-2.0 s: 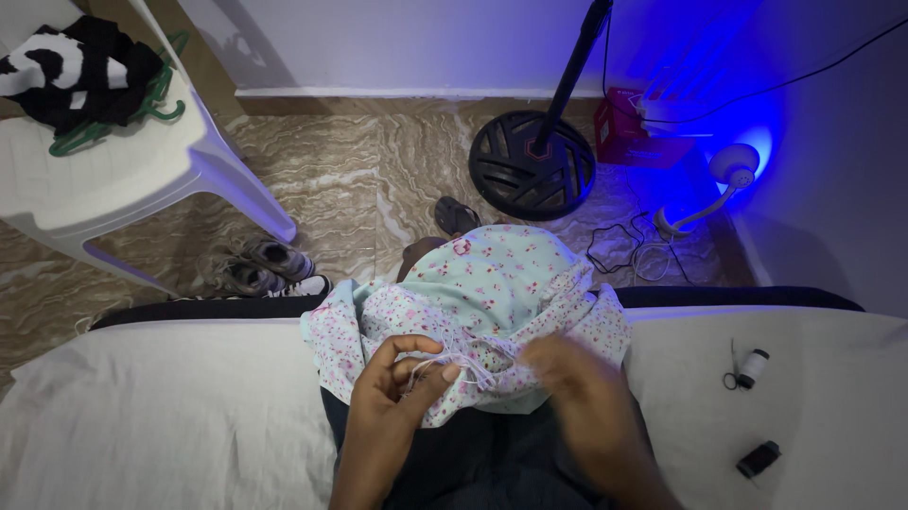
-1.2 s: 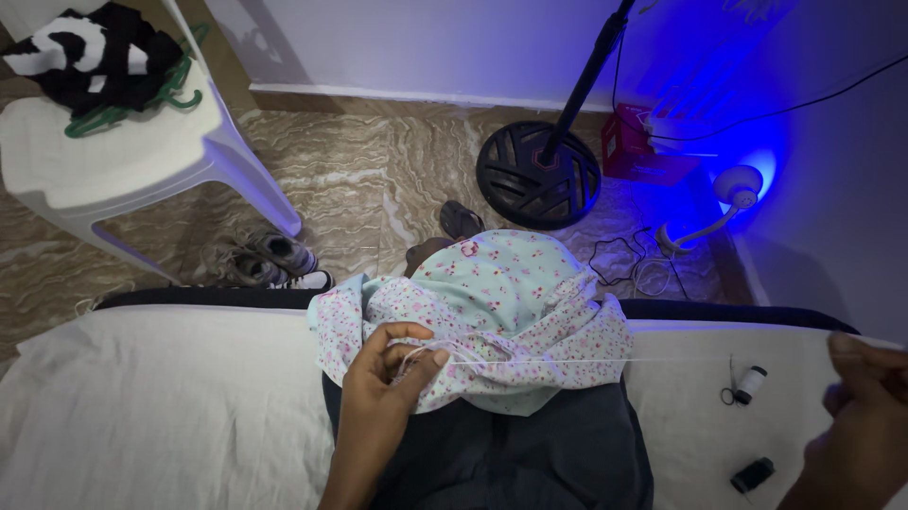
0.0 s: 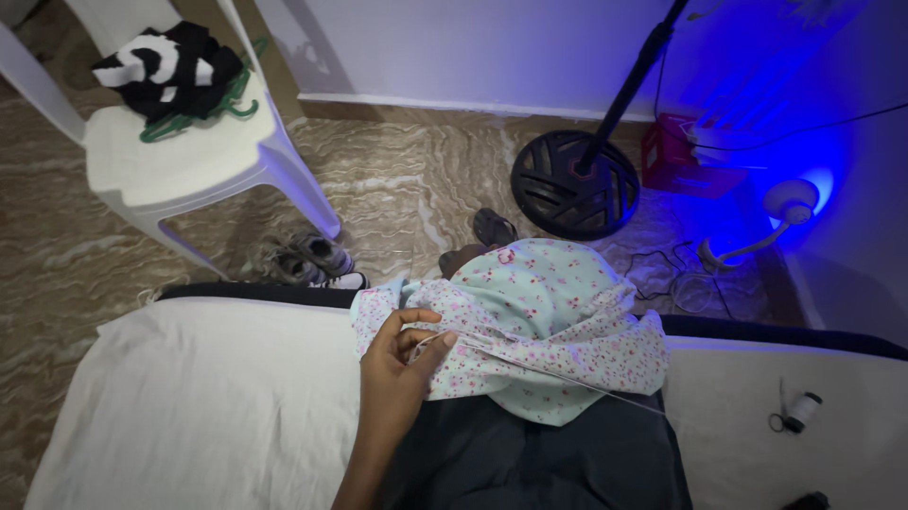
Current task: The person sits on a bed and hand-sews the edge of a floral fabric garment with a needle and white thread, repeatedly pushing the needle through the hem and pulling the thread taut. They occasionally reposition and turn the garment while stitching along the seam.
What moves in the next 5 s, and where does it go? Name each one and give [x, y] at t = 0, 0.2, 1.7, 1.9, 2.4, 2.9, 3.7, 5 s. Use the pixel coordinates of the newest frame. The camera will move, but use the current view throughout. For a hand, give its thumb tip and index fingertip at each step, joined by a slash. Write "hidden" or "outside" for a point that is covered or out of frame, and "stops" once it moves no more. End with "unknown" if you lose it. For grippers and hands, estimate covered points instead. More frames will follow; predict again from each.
needle with white thread: [624, 398] [634, 416] [549, 359] [572, 342] [645, 345] [611, 330] [529, 378] [524, 376]
left hand: [452, 338]/[437, 322] [451, 333]/[437, 318] [489, 387]/[480, 343] [477, 395]/[472, 350] [497, 401]/[492, 390] [508, 371]/[516, 384] [501, 368]/[508, 376] [502, 371]/[507, 378]
right hand: [858, 406]/[876, 400] [850, 413]/[872, 406] [562, 408]/[557, 359] [579, 382]/[572, 341] [650, 365]/[655, 346] [640, 315]/[623, 317] [560, 401]/[542, 384] [561, 405]/[542, 377]

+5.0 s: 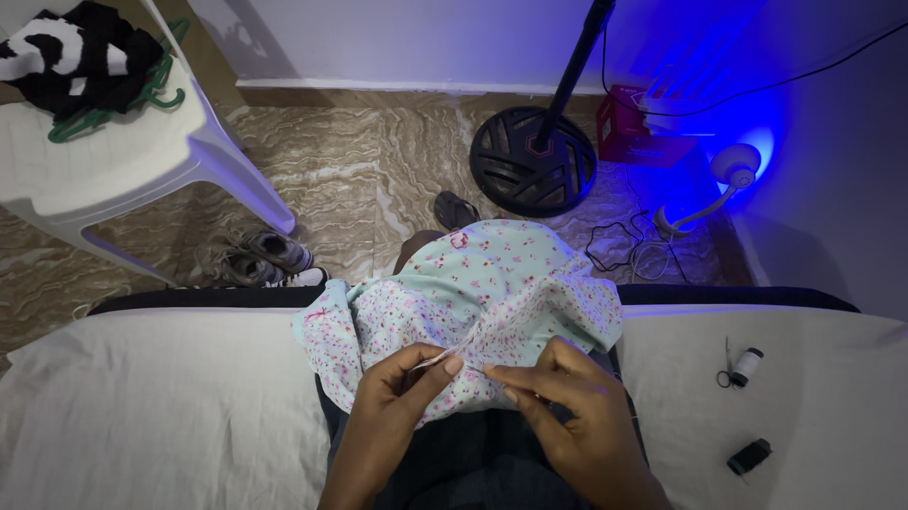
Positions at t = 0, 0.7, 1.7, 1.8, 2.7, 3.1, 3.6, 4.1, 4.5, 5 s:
needle with white thread: [475, 370] [469, 366] [468, 382] [469, 382] [466, 378] [478, 389] [530, 300] [562, 266] [477, 395] [661, 221]
left hand: [454, 366]/[460, 372] [452, 365]/[458, 369] [455, 384]/[445, 374] [459, 392]/[451, 378] [450, 419]/[464, 386] [459, 415]/[467, 400] [458, 388]/[462, 348] [449, 424]/[474, 405] [457, 437]/[472, 412] [450, 439]/[467, 413]
right hand: [514, 396]/[493, 369] [505, 398]/[483, 368] [485, 406]/[479, 388] [486, 404]/[481, 387] [480, 409]/[496, 386] [487, 401]/[486, 390] [569, 287]/[564, 296] [589, 272]/[575, 268] [481, 414]/[487, 392] [667, 213]/[676, 209]

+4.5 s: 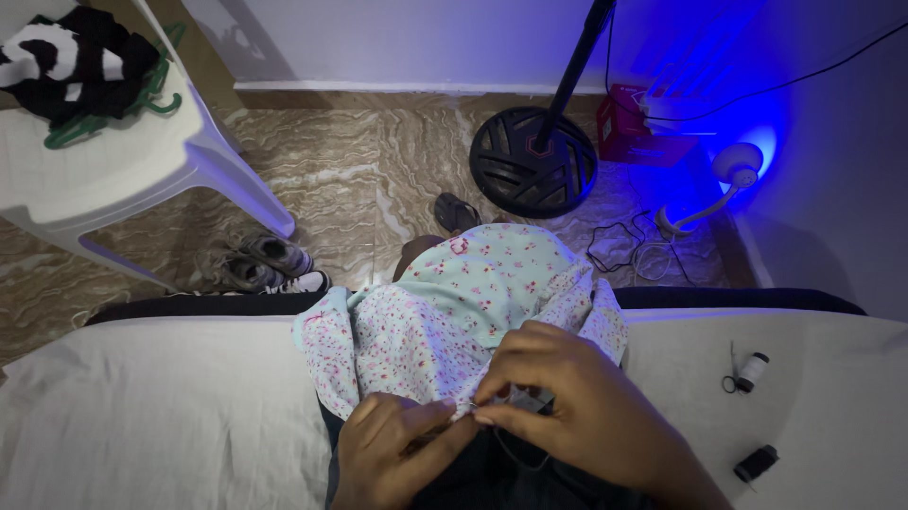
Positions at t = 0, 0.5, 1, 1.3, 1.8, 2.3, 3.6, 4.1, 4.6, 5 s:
needle with white thread: [474, 405] [661, 224] [465, 394] [469, 392] [603, 244] [635, 232] [575, 302] [526, 355] [483, 402] [460, 384]
left hand: [455, 445]/[469, 421] [448, 448]/[465, 422] [452, 437]/[464, 417] [449, 440]/[464, 419] [444, 441]/[462, 419] [439, 406]/[447, 388] [446, 388]/[439, 368] [368, 315]/[352, 297] [355, 412]/[337, 403] [416, 375]/[411, 359]
right hand: [478, 424]/[484, 401] [667, 216]/[676, 211] [476, 407]/[474, 389] [485, 417]/[489, 388] [610, 249]/[618, 237] [641, 244]/[648, 226] [591, 311]/[588, 297] [550, 398]/[542, 381] [503, 436]/[487, 417] [496, 417]/[471, 398]

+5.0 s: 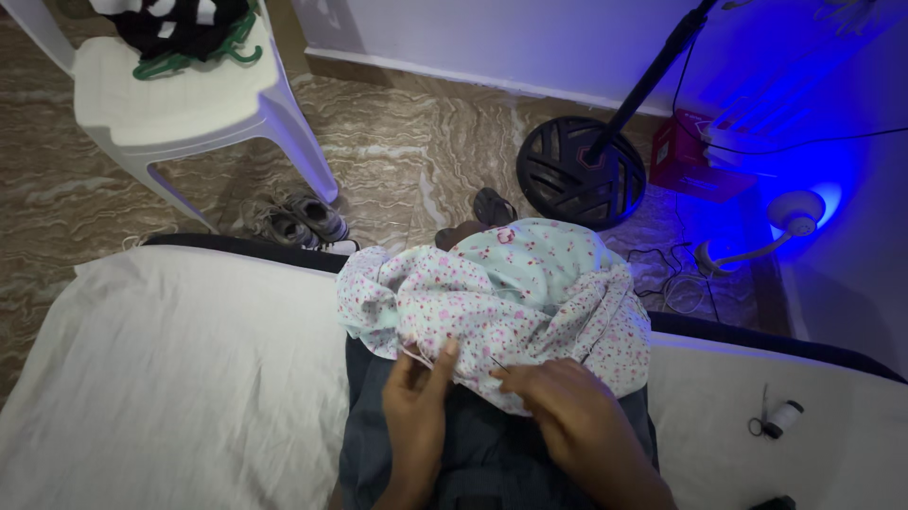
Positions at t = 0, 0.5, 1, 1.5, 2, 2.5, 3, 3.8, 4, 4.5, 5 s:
floral fabric garment: [494, 309] [493, 304] [492, 304] [493, 303] [495, 303] [495, 302] [495, 297] [510, 295] [508, 297] stops
needle with white thread: [497, 366] [462, 342] [450, 345] [446, 348] [444, 348] [440, 346] [434, 349] [450, 350] [451, 348] [462, 343] [530, 339]
left hand: [451, 350]/[446, 336] [444, 353]/[440, 347] [435, 358]/[437, 350] [433, 359]/[435, 353] [432, 360]/[426, 349] [430, 359]/[424, 351] [427, 363]/[419, 352] [436, 357]/[434, 347] [448, 349]/[438, 351] [426, 334]/[424, 351] [471, 385]/[466, 353]
right hand: [527, 403]/[506, 381] [499, 366]/[476, 341] [491, 368]/[462, 343] [486, 374]/[455, 345] [480, 376]/[454, 346] [479, 379]/[450, 344] [467, 376]/[443, 354] [468, 363]/[460, 357] [470, 365]/[464, 357] [477, 379]/[475, 344] [572, 347]/[564, 349]

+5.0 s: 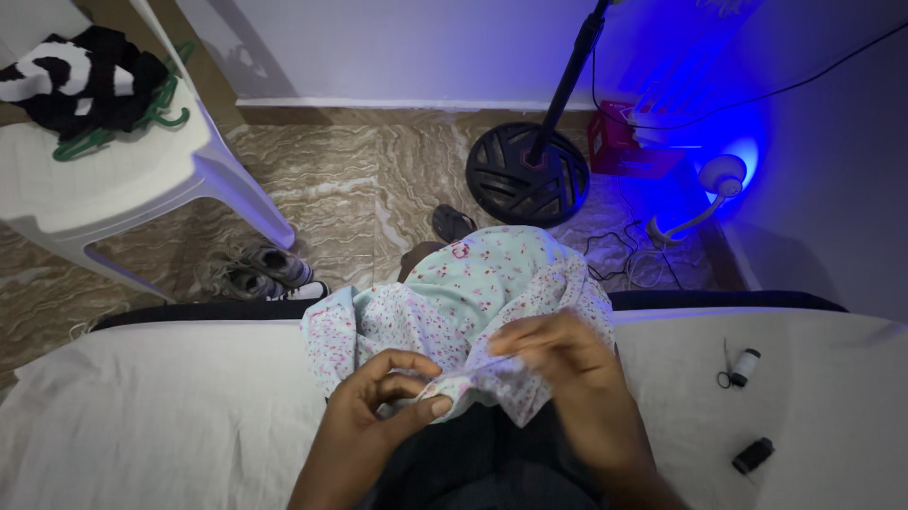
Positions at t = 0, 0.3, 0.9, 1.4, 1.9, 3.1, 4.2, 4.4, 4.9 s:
floral fabric garment: [460, 315] [464, 320] [462, 321] [471, 327] [469, 311] [478, 322] [473, 335] stops
needle with white thread: [490, 354] [720, 328] [476, 403] [805, 321] [474, 387] [501, 383] [604, 431] [574, 378] [516, 391]
left hand: [443, 410]/[435, 379] [441, 411]/[438, 381] [450, 404]/[447, 364] [428, 386]/[423, 349] [453, 386]/[449, 351] [448, 395]/[442, 359] [482, 375]/[492, 374] [487, 377]/[496, 372] [494, 385]/[502, 387]
right hand: [529, 354]/[523, 358] [745, 285]/[753, 294] [491, 414]/[491, 401] [816, 314]/[827, 305] [484, 402]/[490, 386] [505, 412]/[512, 382] [629, 437]/[616, 412] [652, 403]/[629, 379] [551, 426]/[532, 391]

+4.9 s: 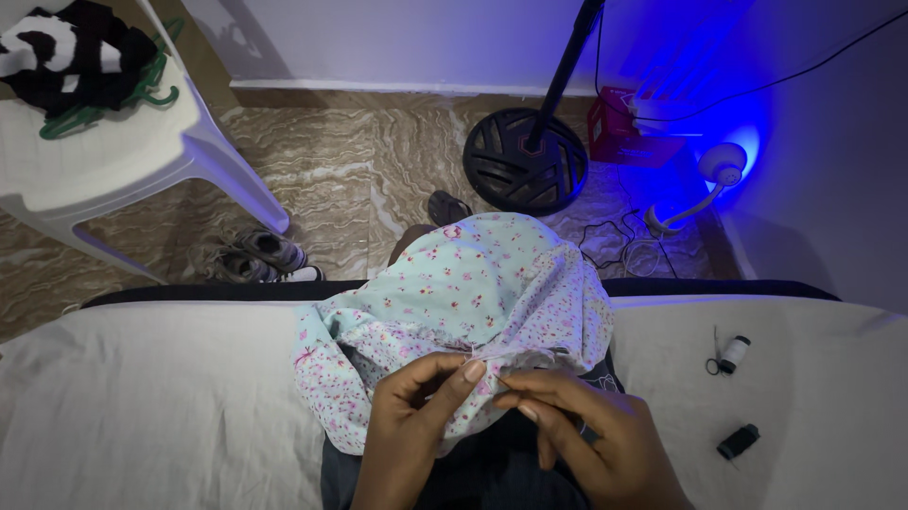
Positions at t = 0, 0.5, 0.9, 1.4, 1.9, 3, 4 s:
needle with white thread: [497, 377] [492, 373] [495, 376] [497, 378] [498, 391] [464, 362] [476, 348]
left hand: [474, 372]/[483, 373] [472, 373]/[475, 368] [468, 372]/[467, 360] [479, 380]/[468, 363] [481, 410]/[474, 393] [455, 398]/[449, 388] [453, 410]/[453, 404]
right hand: [531, 412]/[513, 378] [526, 408]/[507, 376] [526, 409]/[508, 380] [520, 400]/[505, 383] [505, 394]/[490, 389] [470, 364]/[474, 359] [488, 403]/[481, 380]

